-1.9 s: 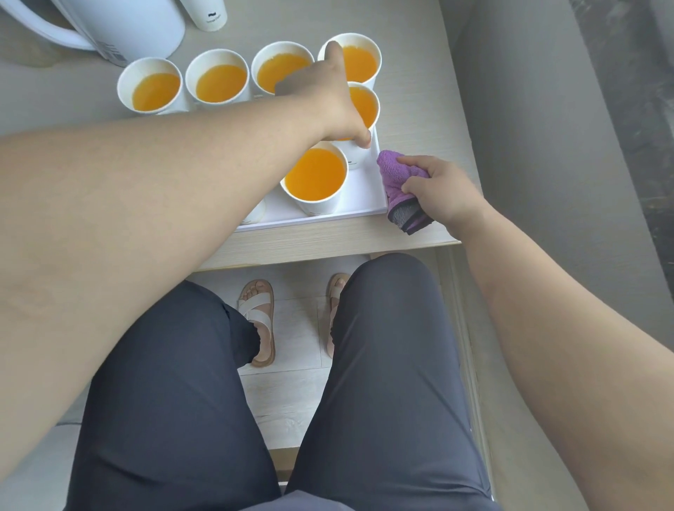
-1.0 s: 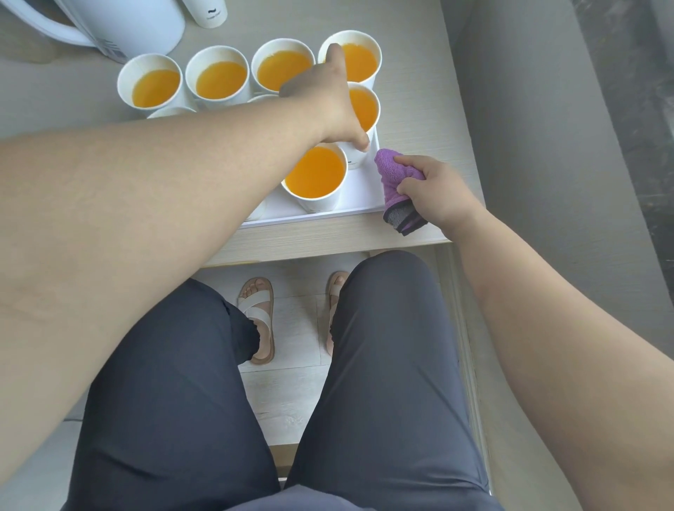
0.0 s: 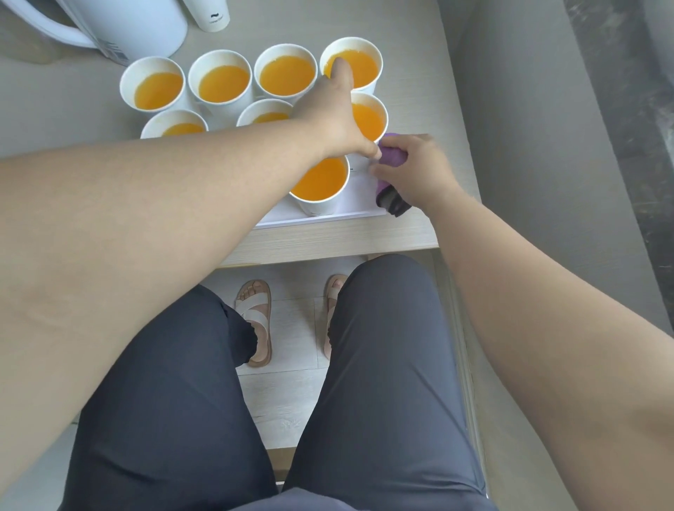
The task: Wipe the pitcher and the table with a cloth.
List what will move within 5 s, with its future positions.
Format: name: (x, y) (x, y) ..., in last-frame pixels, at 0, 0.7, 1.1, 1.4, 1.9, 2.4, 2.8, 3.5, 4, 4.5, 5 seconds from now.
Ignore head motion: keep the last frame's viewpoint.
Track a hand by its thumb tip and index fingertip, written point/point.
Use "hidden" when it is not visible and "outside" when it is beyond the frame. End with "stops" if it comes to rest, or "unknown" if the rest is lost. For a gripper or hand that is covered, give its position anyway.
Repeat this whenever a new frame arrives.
purple cloth: (391, 175) (388, 167) (388, 168) (387, 169) (385, 169) (401, 164) (413, 179) (87, 218) (120, 188) (95, 191) (95, 191)
left hand: (383, 156)/(348, 92) (332, 101)/(336, 92) (329, 105)/(340, 94) (343, 164)/(331, 124) (328, 207)/(333, 141) (331, 155)/(325, 121) (325, 127)/(330, 119) (48, 198)/(33, 192) (69, 181)/(50, 161) (148, 199)/(142, 184) (170, 188)/(158, 192)
right hand: (376, 166)/(372, 148) (352, 163)/(373, 146) (357, 161)/(375, 143) (355, 163)/(377, 146) (347, 159)/(378, 139) (394, 173)/(407, 131) (419, 180)/(414, 157) (41, 226)/(61, 195) (66, 225)/(86, 192) (336, 249)/(332, 239) (374, 169)/(386, 172)

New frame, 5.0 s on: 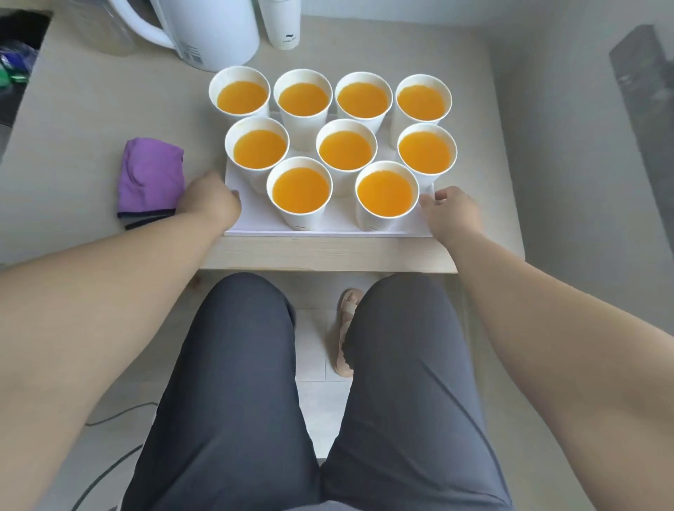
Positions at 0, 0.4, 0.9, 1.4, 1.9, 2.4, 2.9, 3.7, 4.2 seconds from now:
white tray with cups of juice: (330, 177) (329, 179) (329, 177) (329, 177) (329, 180) (372, 132) (417, 76) (398, 73) (396, 72)
paper cup of orange juice: (425, 155) (425, 155) (426, 151) (425, 151) (426, 150) (490, 102) (545, 30) (498, 22) (495, 19)
left hand: (230, 188)/(216, 190) (226, 177)/(217, 178) (220, 182)/(217, 183) (222, 172)/(219, 184) (224, 170)/(218, 175) (264, 118)/(255, 128) (313, 59)/(304, 72) stops
right hand: (427, 195)/(434, 198) (438, 190)/(438, 198) (436, 195)/(438, 194) (429, 193)/(433, 196) (433, 197)/(433, 195) (477, 159)/(483, 156) (518, 101)/(523, 103) (482, 90)/(489, 92) (484, 89)/(489, 90)

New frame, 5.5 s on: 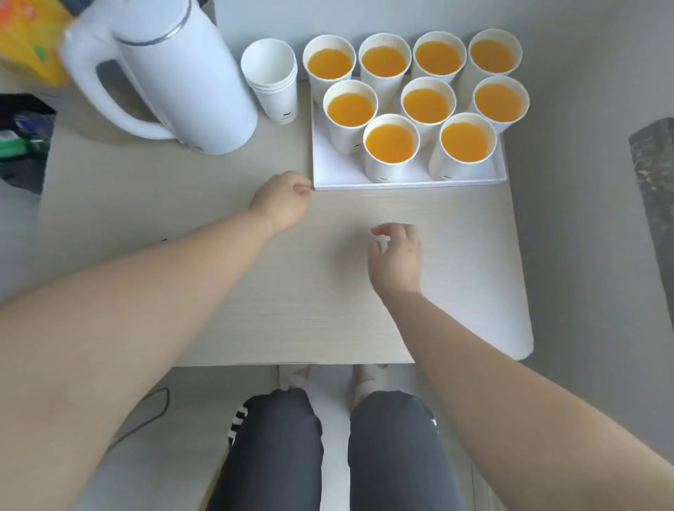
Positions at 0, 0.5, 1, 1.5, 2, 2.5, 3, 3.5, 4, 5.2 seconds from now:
purple cloth: hidden (178, 271) (227, 280) (295, 203) (281, 268) (359, 295) (391, 229) (473, 230) (459, 291) (214, 174)
left hand: (303, 190)/(309, 186) (125, 261)/(131, 254) (138, 290)/(130, 278) (155, 276)/(154, 271) (215, 272)/(205, 259) (321, 295)/(309, 276) (351, 264)/(334, 251) (360, 266)/(338, 238) (320, 296)/(308, 270) (81, 265)/(91, 252)
right hand: (377, 244)/(371, 231) (154, 300)/(165, 257) (194, 334)/(193, 299) (250, 241)/(264, 208) (237, 320)/(241, 283) (333, 352)/(336, 314) (375, 272)/(382, 236) (453, 265)/(466, 233) (427, 330)/(444, 296) (171, 217)/(173, 185)

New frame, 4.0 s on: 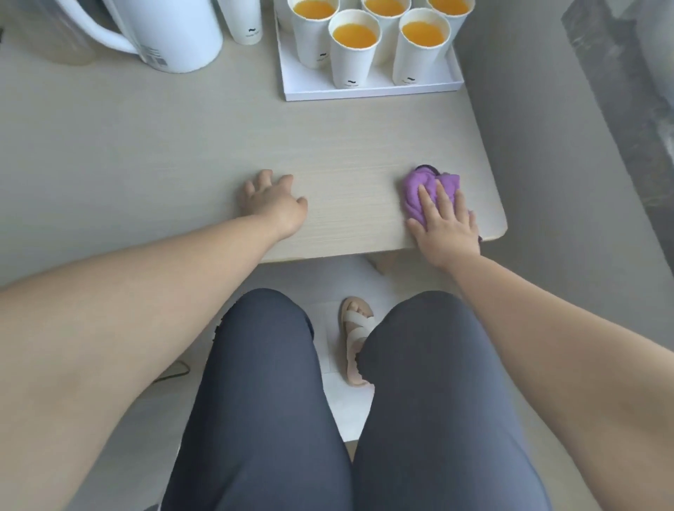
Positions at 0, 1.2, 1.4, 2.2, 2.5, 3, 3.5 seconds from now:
purple cloth: (434, 197) (149, 103) (100, 97) (184, 184) (202, 168) (217, 134) (185, 144)
left hand: (299, 191)/(285, 173) (34, 173)/(44, 167) (2, 170)/(9, 158) (64, 216)/(56, 210) (138, 185)/(132, 174) (210, 150)/(209, 126) (180, 169)/(169, 142)
right hand: (408, 217)/(420, 186) (135, 128)/(136, 99) (83, 126)/(85, 96) (171, 216)/(173, 185) (195, 194)/(195, 167) (230, 172)/(223, 144) (202, 188)/(190, 151)

